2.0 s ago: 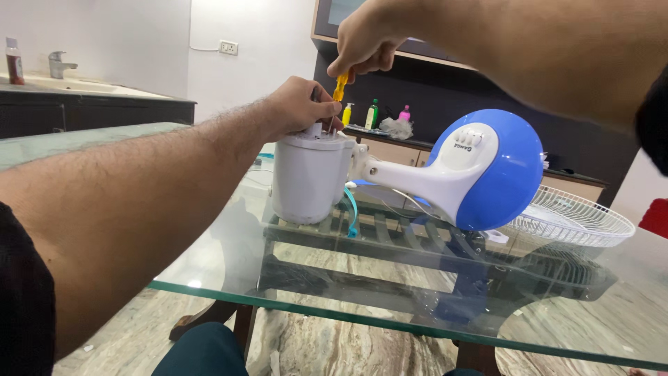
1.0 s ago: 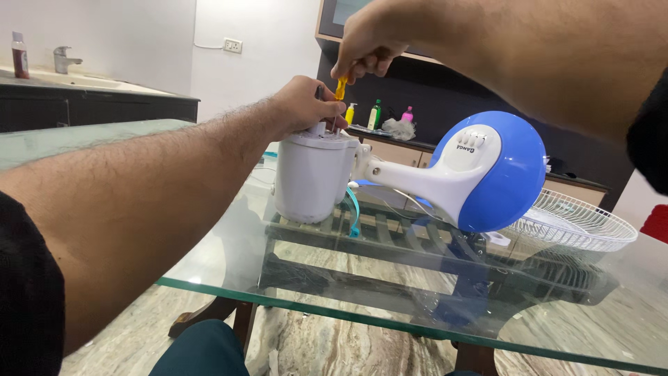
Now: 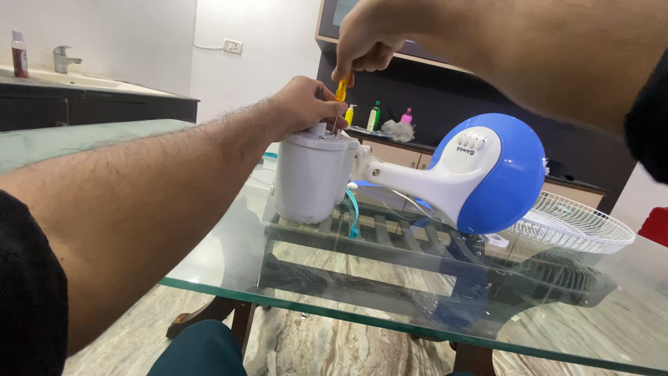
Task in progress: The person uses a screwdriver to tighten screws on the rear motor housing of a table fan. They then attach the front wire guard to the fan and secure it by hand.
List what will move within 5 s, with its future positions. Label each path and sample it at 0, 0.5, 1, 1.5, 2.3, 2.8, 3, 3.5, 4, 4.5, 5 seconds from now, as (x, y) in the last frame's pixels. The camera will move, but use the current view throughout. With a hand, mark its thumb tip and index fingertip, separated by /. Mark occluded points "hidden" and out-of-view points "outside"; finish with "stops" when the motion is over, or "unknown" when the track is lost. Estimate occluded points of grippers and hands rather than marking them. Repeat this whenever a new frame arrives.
right hand: (334, 77)/(352, 81) (330, 67)/(343, 77) (335, 64)/(336, 72) (333, 65)/(337, 72) (346, 57)/(343, 65) (344, 59)/(347, 64) (341, 59)/(347, 67) (342, 60)/(348, 67) (338, 65)/(358, 69) (341, 64)/(366, 74) (336, 58)/(364, 74)

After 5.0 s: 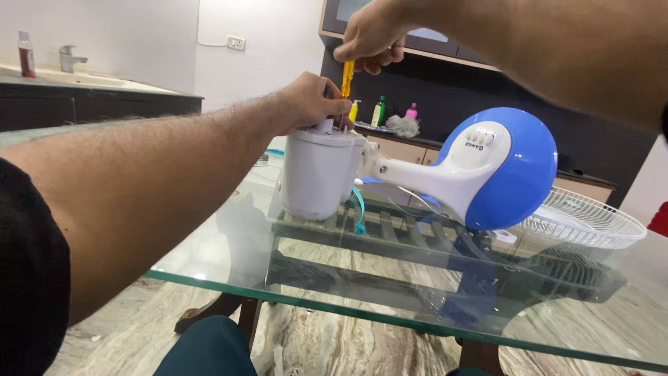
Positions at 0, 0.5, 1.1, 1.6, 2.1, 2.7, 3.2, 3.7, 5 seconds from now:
right hand: (339, 54)/(368, 69) (346, 55)/(360, 57) (349, 58)/(372, 72) (351, 63)/(371, 69) (355, 65)/(373, 73) (354, 66)/(374, 76) (349, 48)/(353, 72) (346, 47)/(354, 66) (345, 51)/(366, 70)

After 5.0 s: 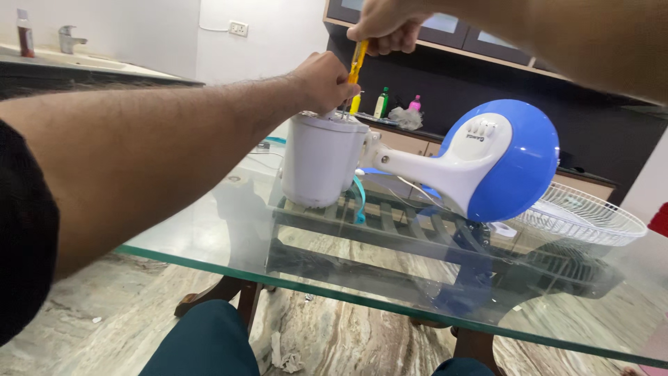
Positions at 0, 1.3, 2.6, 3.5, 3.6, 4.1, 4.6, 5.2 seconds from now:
yellow-handled screwdriver: (354, 73) (358, 77) (425, 143) (435, 159) (432, 165) (406, 194) (389, 202) (389, 202)
left hand: (361, 91)/(343, 101) (362, 90)/(347, 101) (355, 92)/(347, 108) (351, 97)/(330, 106) (347, 96)/(328, 105) (339, 95)/(319, 102) (340, 99)/(323, 105) (346, 97)/(326, 105)
right hand: (350, 34)/(371, 55) (360, 49)/(375, 56) (446, 141)/(430, 154) (458, 156)/(445, 166) (453, 160)/(442, 170) (410, 196)/(418, 191) (431, 192)/(435, 193) (475, 227)/(493, 226)

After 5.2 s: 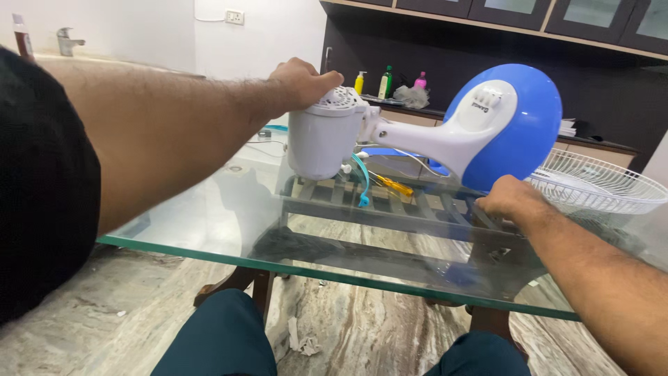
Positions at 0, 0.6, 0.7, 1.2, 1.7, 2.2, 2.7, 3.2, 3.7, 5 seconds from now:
blue and white table fan: (425, 140) (429, 143) (427, 143) (421, 137) (437, 141) (445, 142) (446, 145) (453, 140) stops
left hand: (337, 79)/(318, 88) (351, 73)/(323, 93) (346, 68)/(313, 93) (327, 81)/(320, 82) (362, 97)/(320, 71) (355, 110)/(326, 78) (361, 115)/(330, 77) (357, 115)/(330, 76) (361, 123)/(343, 84) (377, 116)/(349, 96)
right hand: (479, 203)/(497, 200) (461, 182)/(469, 180) (452, 172)/(459, 172) (431, 105)/(431, 103) (387, 87)/(388, 80) (356, 87)/(355, 82) (413, 63)/(408, 75) (408, 99)/(411, 114) (404, 102)/(407, 117) (394, 103)/(398, 119)

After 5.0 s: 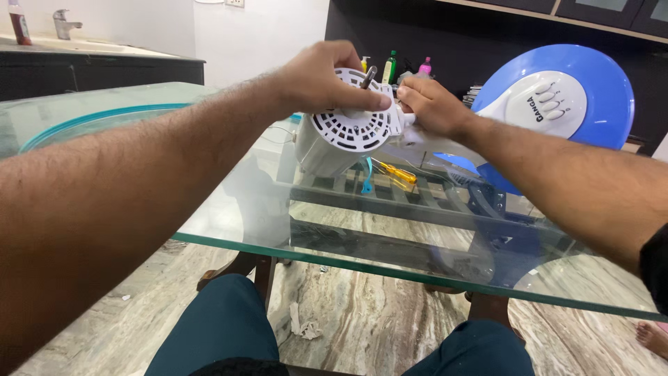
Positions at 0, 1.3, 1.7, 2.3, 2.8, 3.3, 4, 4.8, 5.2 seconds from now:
blue and white table fan: (462, 128) (455, 132) (436, 135) (422, 129) (424, 128) (426, 129) (429, 129) (434, 121) (444, 131)
left hand: (384, 103)/(354, 82) (387, 120)/(389, 90) (367, 78)/(351, 77) (338, 68)/(337, 81) (338, 67)/(334, 79) (340, 68)/(325, 71) (346, 54)/(324, 55) (361, 105)/(320, 61) (352, 102)/(318, 63)
right hand: (400, 91)/(404, 107) (404, 81)/(401, 98) (438, 57)/(435, 68) (435, 182)/(438, 179) (439, 189)/(437, 183) (433, 187)/(427, 178) stops

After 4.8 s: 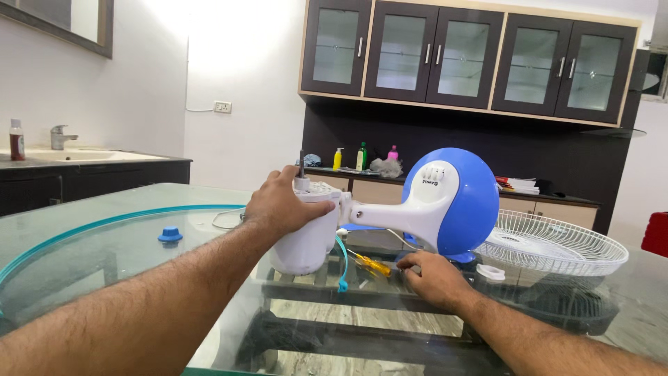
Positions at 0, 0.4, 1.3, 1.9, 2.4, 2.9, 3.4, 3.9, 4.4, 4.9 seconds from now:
blue and white table fan: (395, 217) (405, 226) stops
white wire fan guard: (545, 240) (545, 240) (545, 240) (568, 243) (572, 196) (502, 171) (367, 123) (279, 154) (282, 183) (277, 198)
left hand: (330, 209)/(292, 172) (321, 208)/(291, 174) (319, 207)/(287, 176) (321, 207)/(289, 175) (321, 208)/(287, 175) (316, 218)/(258, 174) (319, 228)/(265, 193) stops
right hand: (407, 272)/(400, 265) (407, 274)/(401, 265) (551, 255)/(549, 248) (576, 233)/(583, 233) (597, 173)/(618, 175) unknown

